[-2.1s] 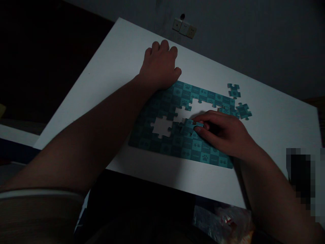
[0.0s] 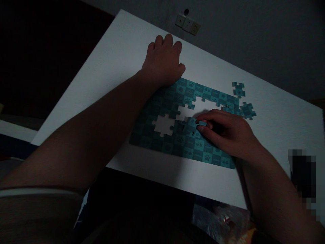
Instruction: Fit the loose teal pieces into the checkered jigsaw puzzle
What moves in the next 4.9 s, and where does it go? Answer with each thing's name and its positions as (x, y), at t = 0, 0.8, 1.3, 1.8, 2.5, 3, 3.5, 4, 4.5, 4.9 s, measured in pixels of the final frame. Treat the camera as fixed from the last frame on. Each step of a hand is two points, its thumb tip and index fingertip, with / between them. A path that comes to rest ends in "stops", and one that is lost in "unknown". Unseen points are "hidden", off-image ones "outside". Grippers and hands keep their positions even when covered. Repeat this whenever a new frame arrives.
left hand: (177, 66)/(178, 51) (176, 66)/(178, 51) (186, 67)/(185, 55) (178, 66)/(180, 52) (182, 71)/(185, 54) (183, 71)/(186, 53) (183, 70)/(184, 51) (175, 66)/(176, 50) stops

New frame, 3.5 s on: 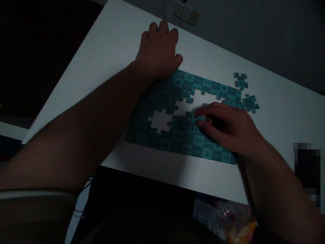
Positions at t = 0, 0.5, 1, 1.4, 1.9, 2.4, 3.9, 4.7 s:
teal jigsaw piece: (193, 119) (193, 120) (193, 119) (193, 119) (193, 119) (193, 120) (193, 120) (220, 99)
left hand: (181, 62)/(182, 41) (172, 58)/(173, 41) stops
right hand: (196, 122)/(189, 119) (195, 121)/(188, 120) (196, 122)/(189, 119) (195, 124)/(189, 119) (196, 123)/(190, 119) (196, 125)/(192, 119) (196, 125)/(193, 119) (223, 105)/(227, 101)

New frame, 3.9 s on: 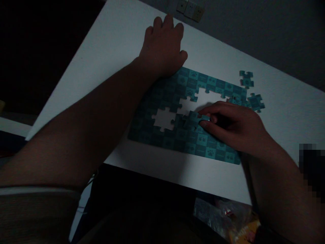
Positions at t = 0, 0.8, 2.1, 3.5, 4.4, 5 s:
teal jigsaw piece: (197, 119) (226, 97) (195, 122) (205, 110) (200, 116) (197, 117)
right hand: (199, 124)/(196, 118) (230, 103)/(233, 99) (204, 121)/(200, 115) (217, 111)/(214, 106) (210, 116)/(206, 113) (207, 118)/(202, 115)

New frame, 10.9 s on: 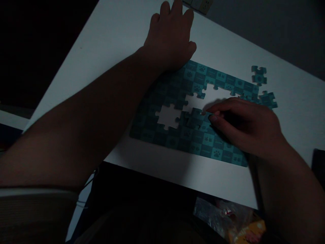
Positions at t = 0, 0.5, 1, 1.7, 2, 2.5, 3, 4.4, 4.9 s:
teal jigsaw piece: (200, 117) (199, 118) (198, 117) (201, 119) (202, 119) (209, 113) (212, 110) (203, 116) (261, 82)
right hand: (211, 119)/(205, 116) (210, 119)/(205, 117) (211, 118)/(205, 117) (204, 128)/(200, 115) (206, 127)/(205, 116) (213, 117)/(213, 109) (215, 114)/(219, 106) (206, 124)/(208, 111) (261, 95)/(272, 85)

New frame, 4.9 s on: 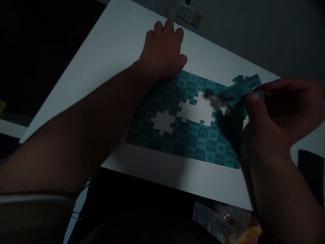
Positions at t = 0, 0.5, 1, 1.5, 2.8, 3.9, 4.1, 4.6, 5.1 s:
teal jigsaw piece: (244, 91) (256, 85) (224, 93) (207, 95) hidden (204, 110) (204, 110) (209, 105) (204, 111)
left hand: (176, 59)/(180, 41) (176, 58)/(177, 42) (176, 58)/(179, 43) (187, 63)/(194, 45) (191, 71)/(200, 44) (191, 71)/(200, 42) (190, 75)/(202, 41) (189, 63)/(194, 44) (188, 80)/(204, 42)
right hand: (243, 103)/(253, 93) (258, 92)/(266, 86) (231, 97)/(244, 91) (214, 105)/(213, 99) unknown

